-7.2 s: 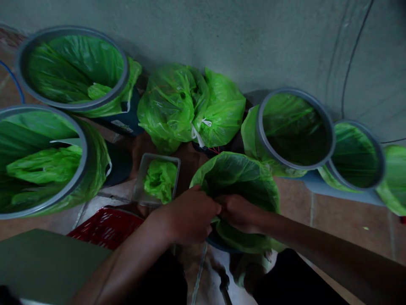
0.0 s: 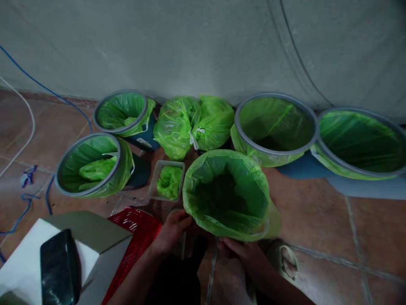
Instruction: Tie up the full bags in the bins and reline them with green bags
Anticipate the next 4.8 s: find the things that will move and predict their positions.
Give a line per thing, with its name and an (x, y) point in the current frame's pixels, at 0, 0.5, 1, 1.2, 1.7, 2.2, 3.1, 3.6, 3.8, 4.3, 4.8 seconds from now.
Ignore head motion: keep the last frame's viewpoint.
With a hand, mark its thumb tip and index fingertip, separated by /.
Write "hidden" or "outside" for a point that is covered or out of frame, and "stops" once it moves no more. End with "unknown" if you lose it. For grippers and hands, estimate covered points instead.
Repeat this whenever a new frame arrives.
gray plastic bin ring: (277, 124) (277, 124) (277, 124) (277, 124) (277, 124) (277, 124) (277, 124) (274, 125) (282, 114) (232, 228) (224, 191)
left hand: (199, 217)/(201, 216) (188, 229)/(185, 240) (230, 231)/(239, 227) (227, 232)/(239, 227) (231, 242)/(241, 206) (250, 235)/(255, 212) (216, 203)/(222, 186) (190, 192)/(193, 183) (185, 184)/(187, 177) (194, 207)/(204, 191) (198, 191)/(191, 180)
right hand: (222, 236)/(219, 240) (276, 226)/(270, 225) (279, 218)/(269, 204) (269, 211)/(260, 204) (272, 206)/(275, 191) (266, 202)/(256, 200) (281, 176)/(287, 169) (305, 140)/(314, 142) (324, 135)/(336, 134) (277, 235)/(281, 227) (269, 204)/(274, 198)

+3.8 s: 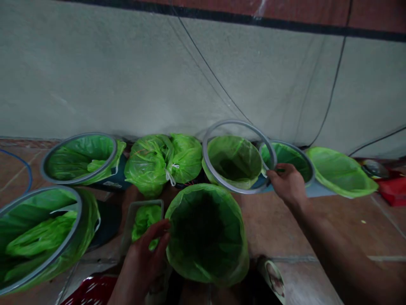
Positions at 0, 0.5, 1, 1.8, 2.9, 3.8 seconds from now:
gray plastic bin ring: (239, 157) (223, 278) (209, 234) (206, 237) (194, 244) (196, 253)
left hand: (170, 240)/(171, 228) (184, 270)/(190, 243) (184, 245)/(175, 230) (175, 247)/(165, 233) (152, 221)/(146, 211) (162, 220)/(165, 232)
right hand: (268, 171)/(275, 169) (262, 269)/(262, 257) (248, 237)/(250, 228) (242, 233)/(243, 218) (254, 253)/(250, 255) (221, 226)/(224, 212)

